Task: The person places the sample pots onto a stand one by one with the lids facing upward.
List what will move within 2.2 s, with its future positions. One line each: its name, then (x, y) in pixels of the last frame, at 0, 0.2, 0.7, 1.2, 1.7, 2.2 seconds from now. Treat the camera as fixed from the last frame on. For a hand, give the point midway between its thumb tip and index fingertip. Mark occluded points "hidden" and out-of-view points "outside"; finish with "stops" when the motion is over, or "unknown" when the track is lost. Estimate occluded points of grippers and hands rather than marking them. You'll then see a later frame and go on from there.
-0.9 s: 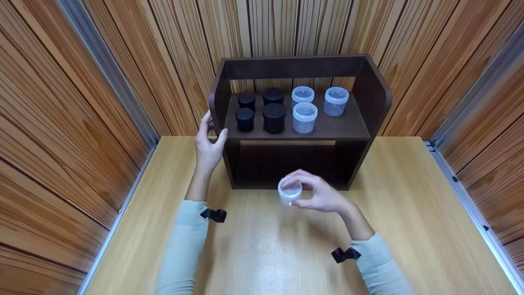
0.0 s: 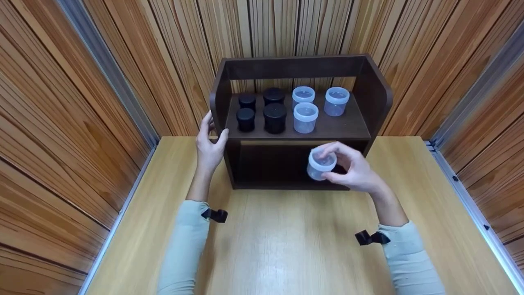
translucent white sample pot: (321, 164) (327, 155) (340, 132) (343, 119) stops
right hand: (326, 167) (332, 159) (343, 134) (344, 119) (340, 117) (340, 118)

